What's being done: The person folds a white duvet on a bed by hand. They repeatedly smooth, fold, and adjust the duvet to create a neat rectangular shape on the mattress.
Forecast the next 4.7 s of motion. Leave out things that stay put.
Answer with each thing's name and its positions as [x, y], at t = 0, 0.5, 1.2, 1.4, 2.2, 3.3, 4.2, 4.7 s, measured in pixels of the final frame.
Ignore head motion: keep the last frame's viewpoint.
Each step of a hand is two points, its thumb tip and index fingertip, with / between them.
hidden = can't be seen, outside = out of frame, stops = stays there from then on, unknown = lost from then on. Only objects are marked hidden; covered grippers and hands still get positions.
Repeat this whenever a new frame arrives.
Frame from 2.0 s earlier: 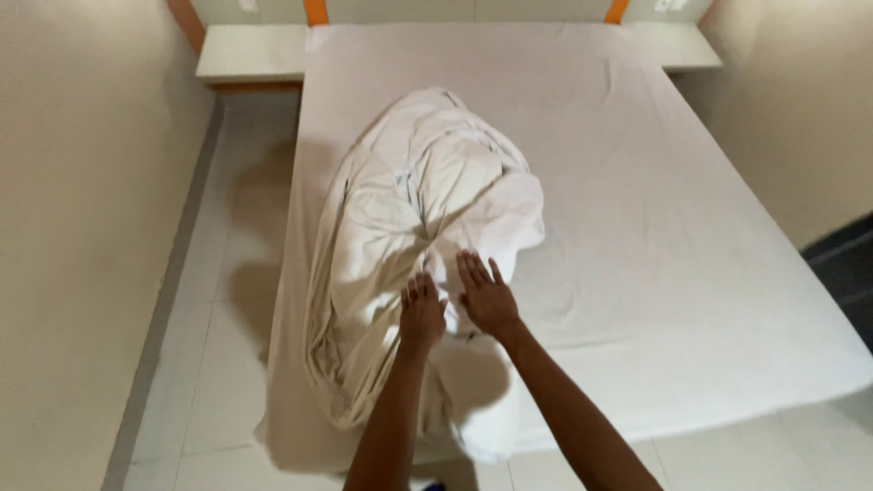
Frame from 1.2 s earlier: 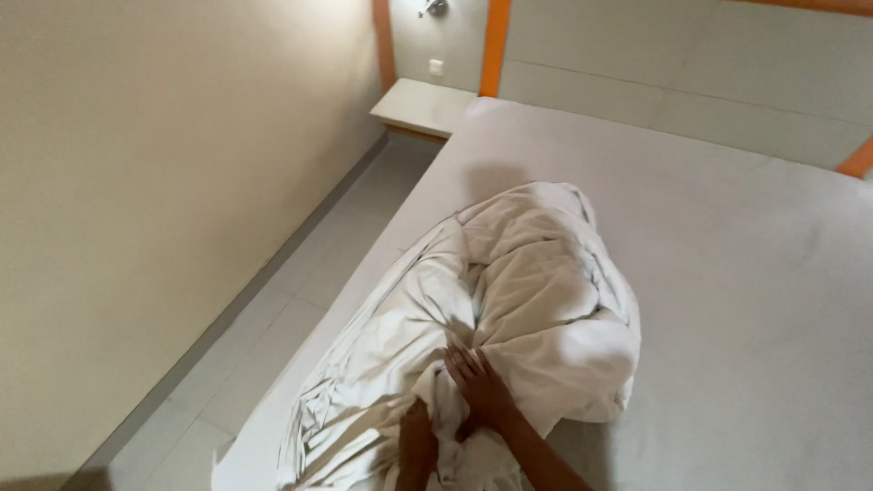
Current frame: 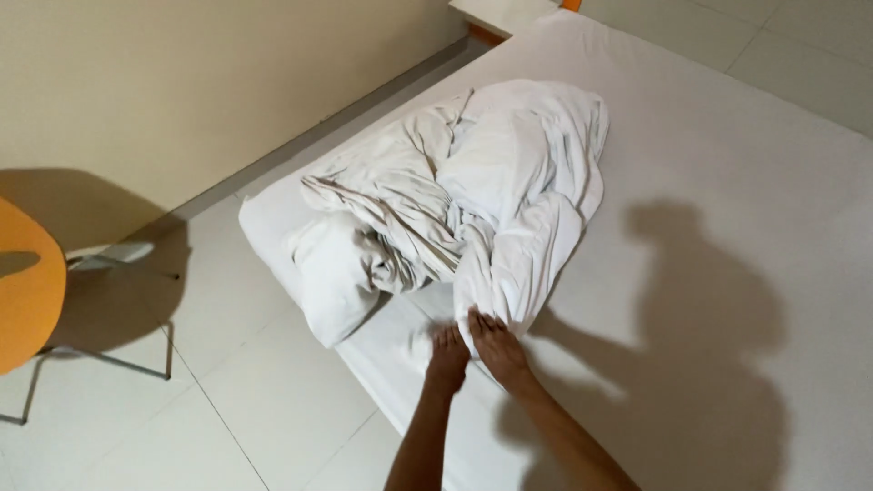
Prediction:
white duvet: [457, 205] [479, 233] [443, 233] [443, 233] [441, 212] [429, 215] [404, 255] [412, 237]
left hand: [454, 363]/[455, 332] outside/[524, 484] [453, 382]/[438, 343] [415, 345]/[404, 307] [387, 248]/[393, 223] [374, 297]/[381, 278] [336, 413]/[348, 386] [380, 371]/[386, 330]
right hand: [481, 344]/[475, 315] outside/[538, 462] [467, 384]/[481, 339] [427, 341]/[443, 300] [395, 283]/[421, 240] [423, 298]/[424, 277] [381, 401]/[385, 376] [413, 362]/[435, 318]

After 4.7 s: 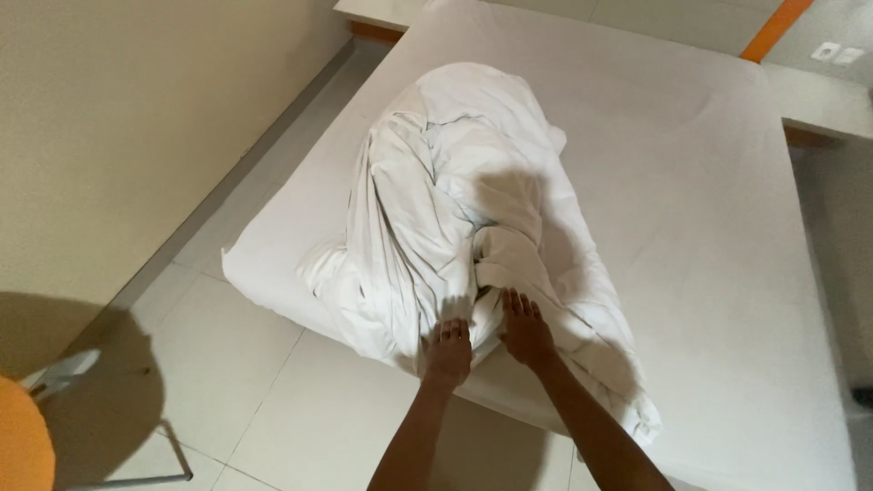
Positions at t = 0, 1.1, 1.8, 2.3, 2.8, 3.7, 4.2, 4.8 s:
white duvet: [461, 225] [477, 219] [492, 235] [525, 240] [550, 249] [529, 231] stops
left hand: [471, 357]/[459, 320] [541, 299]/[534, 274] [635, 345]/[631, 308] [692, 404]/[681, 364] [717, 392]/[706, 360] [795, 266]/[776, 250] [714, 241]/[695, 232] [624, 250]/[605, 246]
right hand: [498, 337]/[506, 291] [571, 283]/[556, 253] [663, 344]/[648, 304] [724, 383]/[700, 357] [763, 373]/[745, 340] [817, 259]/[808, 229] [733, 230]/[719, 207] [624, 230]/[606, 225]

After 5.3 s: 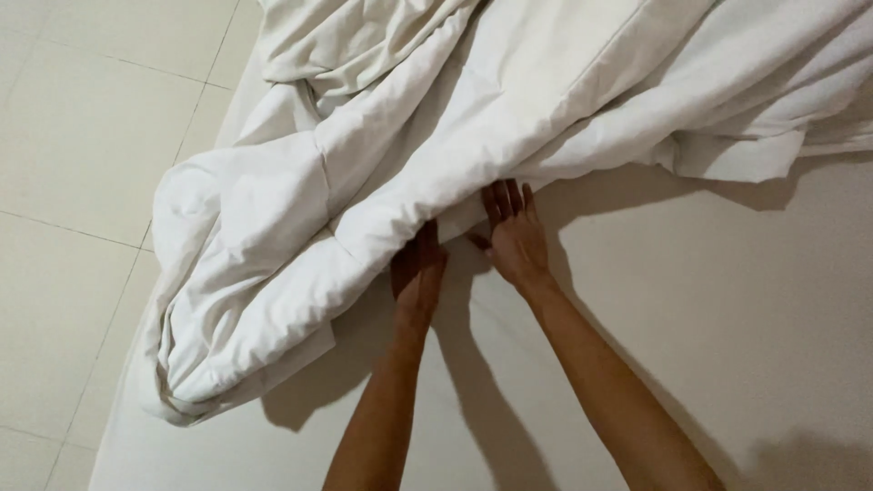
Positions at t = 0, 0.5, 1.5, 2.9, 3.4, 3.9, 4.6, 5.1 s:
white duvet: [450, 109] [350, 137] [547, 226] [481, 359] [464, 355] [494, 389] [637, 454] [609, 429]
left hand: [436, 285]/[434, 242] [440, 279]/[432, 235] [533, 478]/[521, 405] outside outside/[508, 480] outside outside outside
right hand: [484, 244]/[492, 182] [499, 163]/[488, 131] [606, 486]/[578, 429] outside outside/[550, 463] outside outside outside

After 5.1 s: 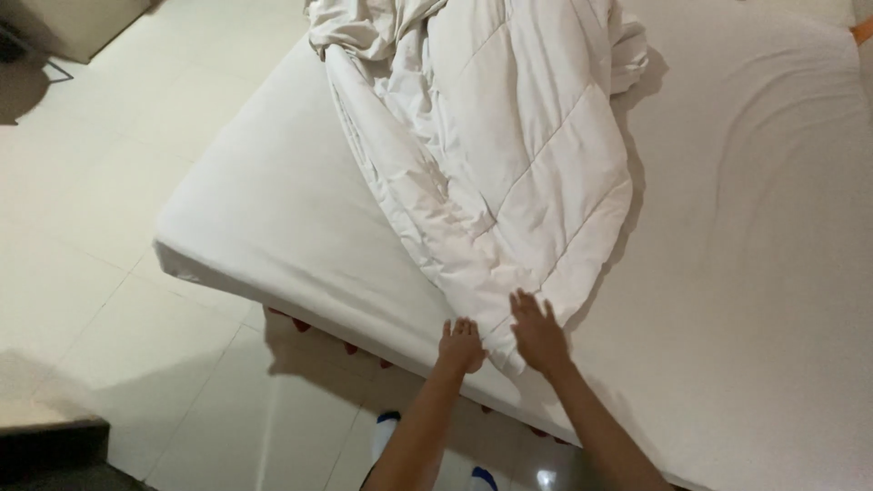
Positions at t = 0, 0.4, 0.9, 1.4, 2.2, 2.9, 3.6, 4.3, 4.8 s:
white duvet: [491, 136] [506, 145] [504, 169] [489, 165] [502, 155] [473, 177] [434, 137] [504, 120] [504, 120]
left hand: [489, 347]/[476, 315] [464, 329]/[470, 298] [478, 287]/[486, 268] [494, 261]/[491, 259] [521, 282]/[538, 269] [420, 386]/[440, 365] [391, 440]/[400, 403] [279, 240]/[274, 209] [151, 147]/[140, 122]
right hand: [515, 325]/[515, 294] [483, 334]/[487, 301] [521, 314]/[526, 286] [561, 265]/[551, 243] [590, 281]/[586, 254] [476, 431]/[470, 390] [421, 468]/[428, 431] [281, 241]/[311, 211] [129, 134]/[161, 100]

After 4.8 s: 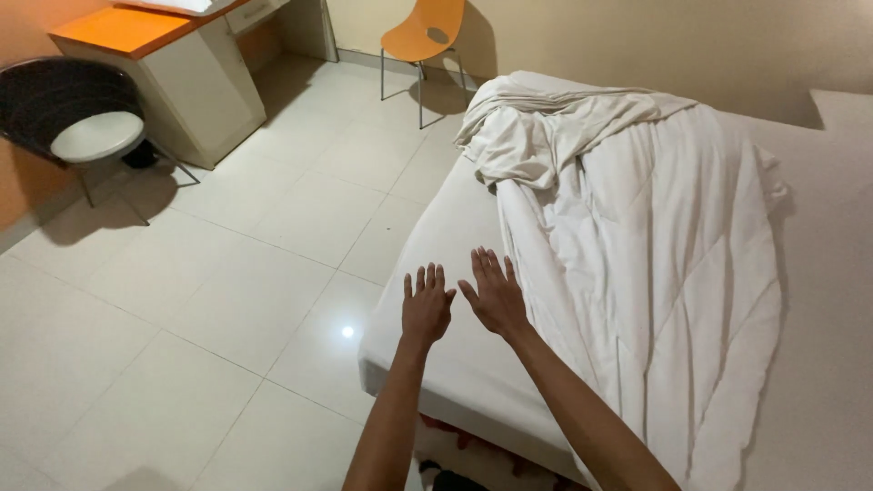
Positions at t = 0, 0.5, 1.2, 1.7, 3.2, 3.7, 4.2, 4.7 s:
white duvet: [628, 232] [628, 232] [628, 232] [628, 232] [628, 232] [575, 143] [590, 129] [585, 178]
left hand: [454, 291]/[439, 268] [382, 262]/[373, 243] [363, 215]/[363, 198] [388, 188]/[391, 172] [468, 159]/[473, 147] [474, 159]/[475, 154] [506, 147]/[512, 144] [500, 197]/[506, 177]
right hand: [460, 283]/[478, 253] [388, 244]/[406, 221] [380, 199]/[402, 185] [400, 176]/[421, 163] [472, 132]/[479, 111] [482, 146]/[481, 138] [512, 130]/[507, 114] [524, 192]/[532, 183]

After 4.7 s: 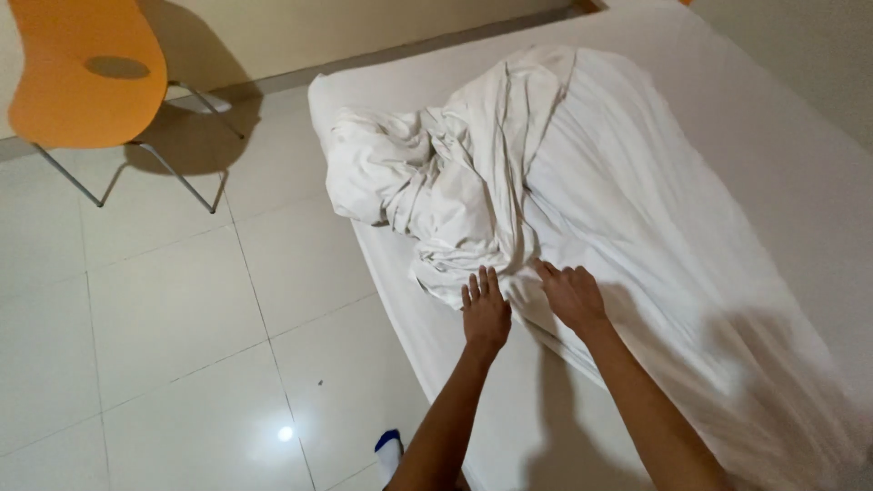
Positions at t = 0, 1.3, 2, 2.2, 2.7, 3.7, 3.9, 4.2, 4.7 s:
white duvet: [573, 211] [557, 192] [549, 200] [554, 202] [564, 218] [533, 208] stops
left hand: [505, 304]/[487, 272] [458, 270]/[456, 245] [497, 315]/[502, 285] [522, 344]/[530, 311] [551, 434]/[566, 402] [421, 337]/[401, 306] [386, 305]/[366, 275] [348, 261]/[331, 233] [323, 200]/[319, 172]
right hand: [548, 288]/[538, 265] [485, 266]/[480, 220] [548, 268]/[524, 239] [585, 294]/[558, 260] [651, 417]/[625, 367] [466, 314]/[473, 278] [428, 284]/[435, 248] [392, 243]/[401, 208] [340, 199]/[357, 165]

